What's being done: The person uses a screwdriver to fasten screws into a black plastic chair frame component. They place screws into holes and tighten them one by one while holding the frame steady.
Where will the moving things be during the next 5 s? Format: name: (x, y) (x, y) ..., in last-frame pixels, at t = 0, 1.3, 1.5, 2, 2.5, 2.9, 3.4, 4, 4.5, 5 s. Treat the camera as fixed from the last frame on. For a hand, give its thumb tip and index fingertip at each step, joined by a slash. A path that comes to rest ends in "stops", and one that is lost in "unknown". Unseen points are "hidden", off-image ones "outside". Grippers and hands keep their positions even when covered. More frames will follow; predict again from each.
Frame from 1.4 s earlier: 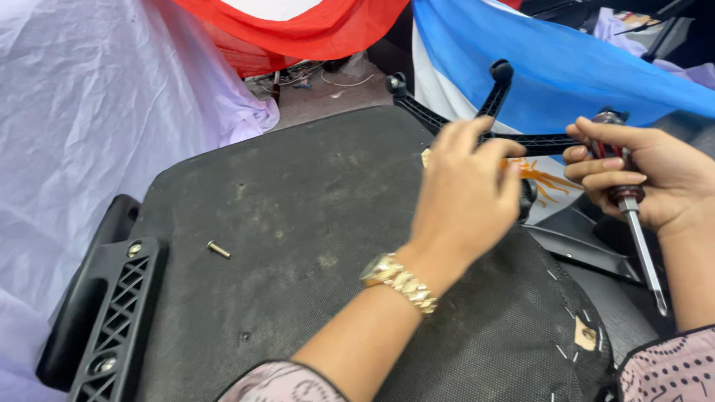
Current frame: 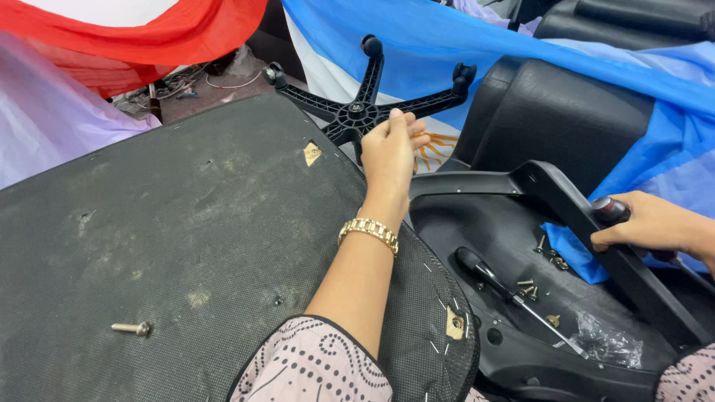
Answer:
red and black screwdriver: (631, 227) (599, 209) (503, 173) (75, 271) (131, 289) (142, 286) outside outside outside outside
long silver screw: (132, 328) (132, 328) (132, 328) (132, 328) (103, 322) (76, 333) (27, 396) stops
left hand: (397, 112)/(415, 118) outside outside outside outside outside outside outside outside outside
right hand: (597, 246)/(590, 229) (562, 211)/(564, 200) (437, 154)/(451, 154) (21, 341)/(89, 275) (79, 344)/(116, 318) (74, 342)/(113, 312) outside outside outside outside

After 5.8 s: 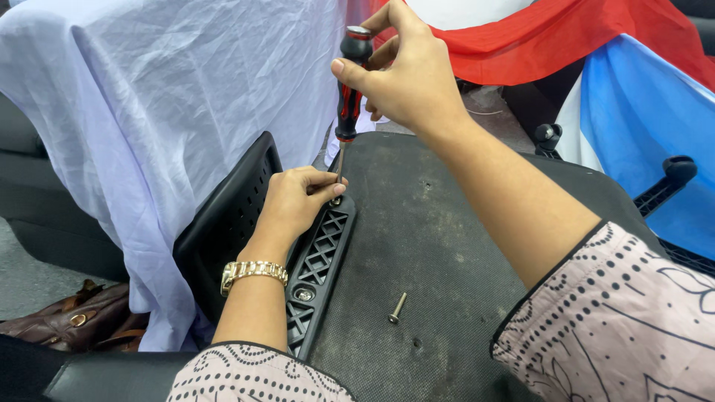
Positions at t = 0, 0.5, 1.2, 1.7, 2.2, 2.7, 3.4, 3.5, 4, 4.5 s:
left hand: (341, 188)/(339, 179) (345, 189)/(342, 181) (346, 189)/(341, 183) (344, 190)/(345, 184) (343, 187)/(346, 183) (342, 188)/(346, 185) (342, 187)/(347, 187) (342, 187)/(347, 186) (352, 173)/(344, 166) (355, 178)/(350, 171)
right hand: (337, 67)/(366, 37) (342, 61)/(368, 36) (349, 74)/(362, 42) (353, 87)/(352, 52) (349, 77)/(337, 42) (344, 70)/(351, 37) (346, 75)/(361, 22) (347, 68)/(335, 30) (340, 78)/(350, 39) (353, 78)/(362, 48)

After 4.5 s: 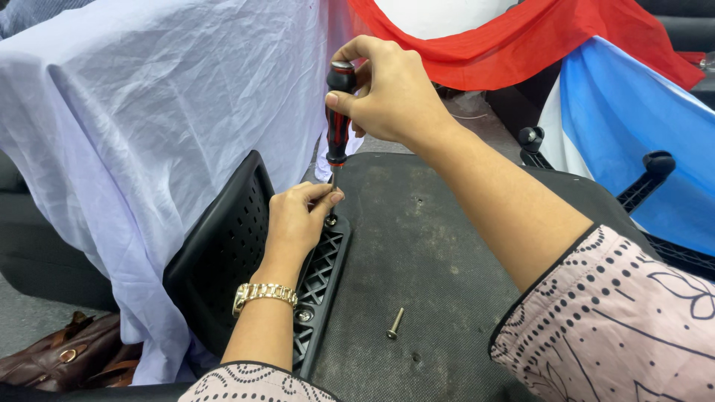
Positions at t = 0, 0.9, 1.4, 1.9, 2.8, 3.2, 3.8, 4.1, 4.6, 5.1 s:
red and black screwdriver: (337, 137) (330, 138) (404, 140) (418, 292) (464, 332) (444, 276) (488, 294) (494, 296) (473, 315) (474, 327)
black fabric chair seat: (473, 301) (473, 301) (473, 301) (464, 338) (526, 366) (517, 359) (477, 326) (481, 340) (476, 358) (488, 365)
black plastic armrest with lattice bracket: (308, 299) (308, 299) (287, 314) (271, 327) outside (300, 368) (262, 356) (263, 375) outside outside
left hand: (341, 195)/(335, 188) (337, 193)/(336, 187) (317, 261)/(251, 221) outside/(230, 349) outside/(247, 310) (307, 365)/(283, 283) outside outside outside outside
right hand: (333, 98)/(340, 68) (324, 103)/(337, 67) (436, 78)/(441, 60) (373, 325)/(396, 277) (379, 305)/(398, 283) (433, 302)/(440, 271) (475, 323)/(474, 291) (484, 326)/(477, 286) (471, 347)/(454, 298) (467, 376)/(454, 341)

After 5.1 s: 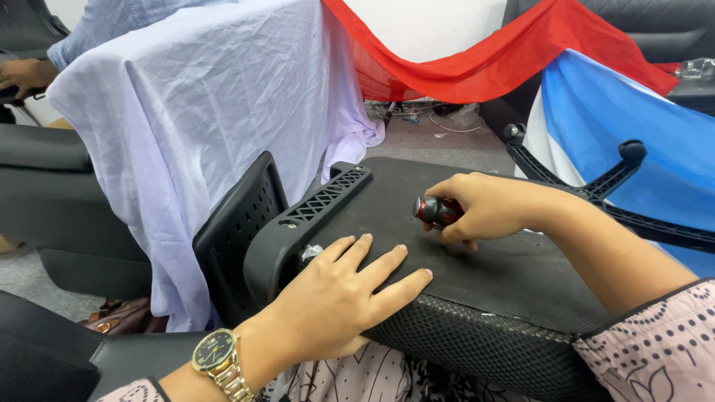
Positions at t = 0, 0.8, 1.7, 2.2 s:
red and black screwdriver: (447, 212) (498, 227) (462, 214) (473, 191)
black fabric chair seat: (464, 257) (476, 250) (442, 239) (442, 239)
black plastic armrest with lattice bracket: (307, 209) (327, 221) (302, 201) (302, 201)
left hand: (366, 324)/(425, 272) (360, 191)/(348, 220) (417, 178)/(406, 144) (443, 182)/(447, 176)
right hand: (442, 242)/(435, 229) (424, 224)/(447, 217) (413, 225)/(425, 198) (435, 197)/(451, 183)

